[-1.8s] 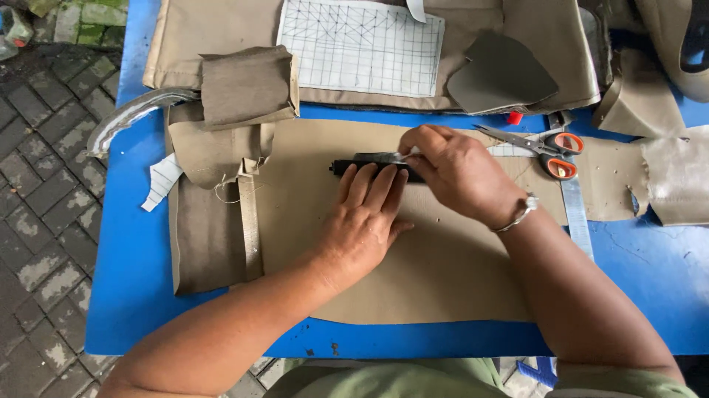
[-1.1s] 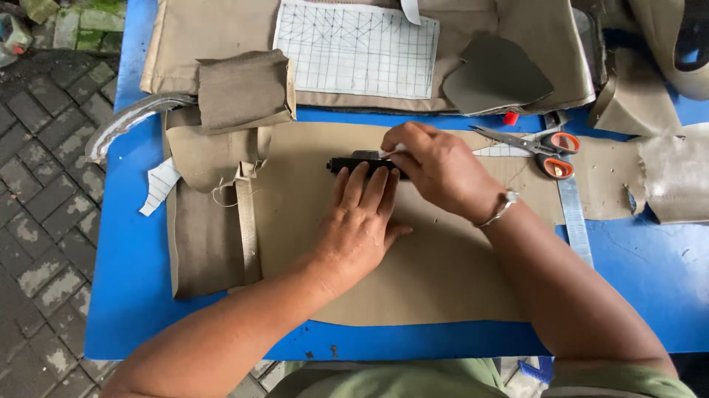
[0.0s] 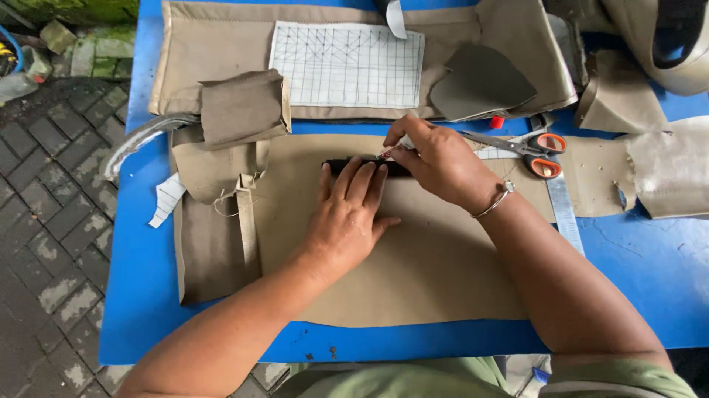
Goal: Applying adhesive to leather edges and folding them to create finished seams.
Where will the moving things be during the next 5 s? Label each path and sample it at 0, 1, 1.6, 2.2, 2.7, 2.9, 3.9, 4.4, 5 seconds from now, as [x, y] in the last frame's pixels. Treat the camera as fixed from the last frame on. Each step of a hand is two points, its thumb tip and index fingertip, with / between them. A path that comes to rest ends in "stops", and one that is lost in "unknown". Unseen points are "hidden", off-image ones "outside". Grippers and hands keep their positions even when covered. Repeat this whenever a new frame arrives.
rolled black leather piece with grid backing: [366, 167] [397, 180] [397, 193] [374, 145] [384, 175] [397, 135] [382, 159] [379, 145] [382, 150]
small glue tube: [399, 146] hidden hidden [428, 201] hidden hidden hidden hidden hidden
left hand: [398, 221]/[382, 168] [373, 163]/[381, 150] [375, 221]/[380, 195] [364, 137]/[376, 103] [359, 179]/[378, 150] [361, 118]/[370, 87] [363, 213]/[363, 204] [357, 216]/[367, 206] [353, 224]/[358, 213]
right hand: [394, 157]/[393, 142] [425, 174]/[423, 162] [413, 205]/[418, 164] [425, 212]/[411, 191] [410, 182]/[405, 182] [426, 160]/[417, 156] [410, 181]/[411, 154] [408, 195]/[408, 171] [412, 228]/[409, 217]

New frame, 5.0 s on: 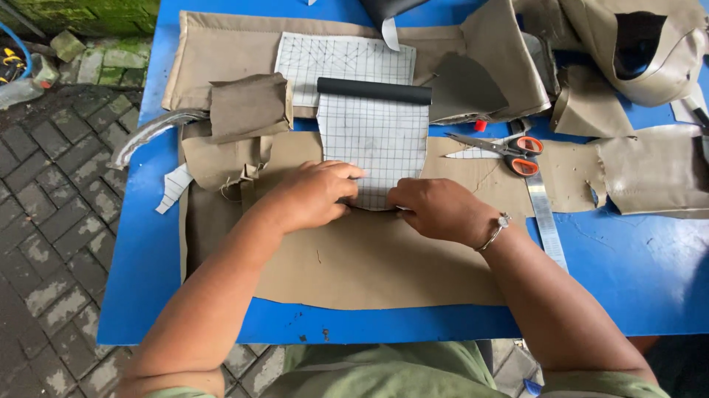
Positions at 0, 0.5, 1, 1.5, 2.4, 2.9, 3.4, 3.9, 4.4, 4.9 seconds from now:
rolled black leather piece with grid backing: [373, 142] [373, 144] [371, 139] [369, 135] [371, 145] [371, 145] [371, 145] [379, 142] [373, 64] [364, 63]
grid-backed leather piece with diagonal markings: [345, 60] [345, 60] [345, 60] [345, 60] [372, 28] [380, 138] [384, 191] [400, 256] [404, 253] [398, 252]
small glue tube: hidden [418, 211] [391, 186] [388, 192] [431, 152] [467, 127] [498, 152] [457, 189] stops
left hand: [345, 213]/[350, 203] [349, 221]/[345, 214] [348, 222]/[350, 201] [341, 200]/[346, 189] outside [351, 115]/[347, 98] [351, 150]/[357, 125] [362, 106]/[362, 74] [323, 50]/[315, 50] [323, 74]/[298, 43]
right hand: [400, 217]/[397, 206] [402, 215]/[410, 214] [377, 189]/[359, 177] [376, 197]/[381, 194] [404, 157]/[411, 130] [452, 91]/[451, 88] [460, 163]/[465, 153] [440, 199]/[437, 197] [438, 198]/[438, 194] [433, 195]/[433, 191]

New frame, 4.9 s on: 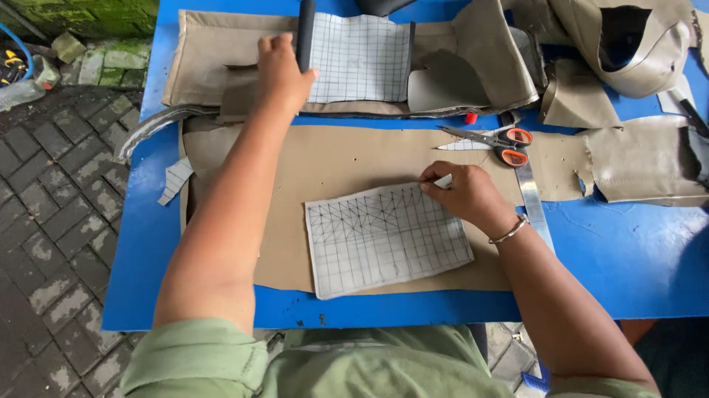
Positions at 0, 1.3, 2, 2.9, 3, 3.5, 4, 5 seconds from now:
rolled black leather piece with grid backing: [357, 60] [310, 102] stops
grid-backed leather piece with diagonal markings: [388, 239] [372, 196] [368, 170] [357, 163] [356, 163] [347, 165] [341, 164] [339, 163]
small glue tube: [442, 181] [407, 122] [423, 150] [358, 209] [350, 213] [371, 225] [417, 223] [382, 225]
left hand: [317, 71]/[293, 41] [360, 159]/[361, 130] [335, 153]/[346, 139] [363, 280]/[338, 243] [362, 278]/[333, 241] [360, 271]/[332, 242] [352, 266]/[333, 237] [344, 258]/[335, 240]
right hand: [424, 186]/[424, 183] [412, 127]/[406, 115] [407, 130]/[403, 142] [345, 225]/[345, 209] [342, 229]/[340, 213] [358, 230]/[356, 219] [402, 226]/[402, 218] [369, 229]/[370, 221]

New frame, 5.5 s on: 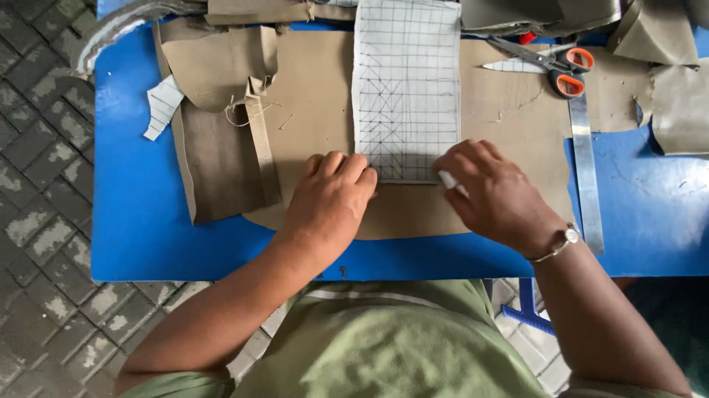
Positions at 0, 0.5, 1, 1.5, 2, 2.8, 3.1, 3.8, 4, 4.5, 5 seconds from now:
small glue tube: [448, 179] [444, 185] [440, 192] [449, 171] [470, 146] [419, 152] [455, 150] [475, 167] [467, 171] stops
left hand: [376, 193]/[364, 186] [362, 176]/[366, 173] [387, 183]/[387, 177] [430, 219]/[417, 167] [431, 227]/[415, 169] [434, 226]/[410, 174] [433, 227]/[413, 173] [435, 228]/[414, 173] [433, 229]/[414, 173] [435, 230]/[415, 172] [439, 232]/[430, 170]
right hand: [444, 185]/[441, 168] [455, 184]/[437, 170] [455, 183]/[430, 173] [448, 172]/[446, 159] [452, 148]/[454, 139] [399, 152]/[402, 148] [435, 151]/[438, 149] [464, 164]/[465, 156] [452, 172]/[464, 169] stops

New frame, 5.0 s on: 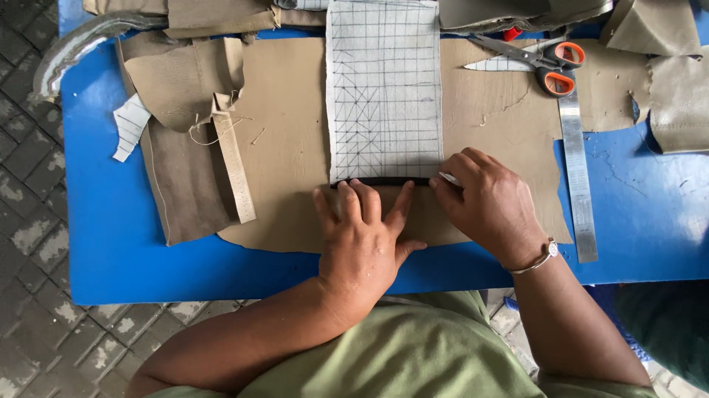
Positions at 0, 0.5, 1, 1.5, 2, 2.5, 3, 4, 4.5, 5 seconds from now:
small glue tube: [450, 178] [463, 143] [347, 160] [415, 164] hidden hidden hidden hidden hidden [463, 139]
left hand: [422, 245]/[409, 183] [428, 242]/[407, 182] [428, 240]/[391, 196] [426, 242]/[401, 187] [421, 242]/[404, 190] [363, 198]/[365, 192] [359, 178]/[359, 179] [368, 173]/[364, 176] [413, 223]/[406, 170] [423, 226]/[410, 166]
right hand: [436, 180]/[446, 177] [449, 126]/[440, 129] [336, 160]/[334, 156] [392, 165]/[399, 162] [408, 194]/[408, 193] [420, 187]/[423, 186] [420, 180]/[421, 178] [427, 170]/[418, 167] [428, 170]/[430, 168] [440, 135]/[436, 133]

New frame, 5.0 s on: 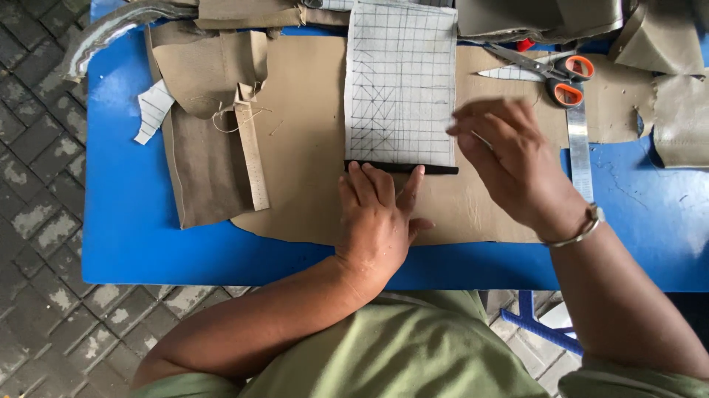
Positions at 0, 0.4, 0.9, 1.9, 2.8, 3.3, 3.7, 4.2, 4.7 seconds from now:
small glue tube: [479, 138] [372, 127] [373, 141] [451, 166] hidden hidden hidden hidden [442, 172]
left hand: [432, 224]/[424, 164] [430, 226]/[411, 168] [431, 225]/[396, 180] [414, 229]/[423, 168] [385, 166]/[383, 175] [384, 170]/[383, 179] [384, 170]/[381, 180] [385, 170]/[385, 178] [386, 163]/[391, 170]
right hand: [457, 134]/[452, 131] [368, 121]/[361, 131] [364, 140]/[357, 138] [438, 169]/[439, 162] [434, 181]/[437, 168] [432, 184]/[433, 177] [429, 182]/[435, 178] [426, 176]/[433, 178] [428, 174]/[429, 169]

